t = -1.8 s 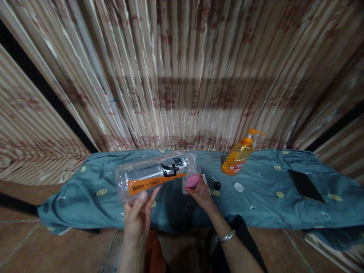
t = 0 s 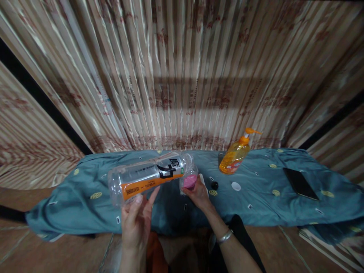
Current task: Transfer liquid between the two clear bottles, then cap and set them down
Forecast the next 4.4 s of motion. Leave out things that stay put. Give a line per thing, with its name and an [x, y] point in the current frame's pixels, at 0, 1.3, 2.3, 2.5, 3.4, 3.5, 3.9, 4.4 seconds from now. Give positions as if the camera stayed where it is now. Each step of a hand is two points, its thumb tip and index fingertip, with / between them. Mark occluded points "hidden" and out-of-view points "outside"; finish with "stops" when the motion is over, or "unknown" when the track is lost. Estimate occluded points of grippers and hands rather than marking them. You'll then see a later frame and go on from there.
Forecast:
large clear bottle with orange and silver label: [147, 177] [147, 176] [145, 176] [145, 175] [146, 173] [146, 173] [145, 171] [147, 168]
left hand: [141, 191]/[139, 187] [139, 192]/[140, 185] [147, 188]/[146, 187] [148, 186]/[146, 185] [147, 186]/[145, 183] [147, 185]/[145, 183] [146, 183]/[143, 180] [144, 178]/[141, 175]

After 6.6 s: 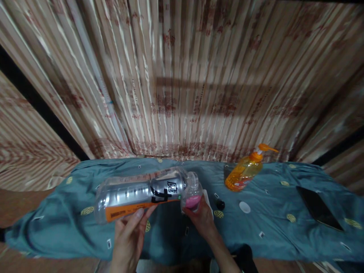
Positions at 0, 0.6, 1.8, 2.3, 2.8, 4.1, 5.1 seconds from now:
large clear bottle with orange and silver label: [142, 193] [142, 195] [139, 195] [138, 197] stops

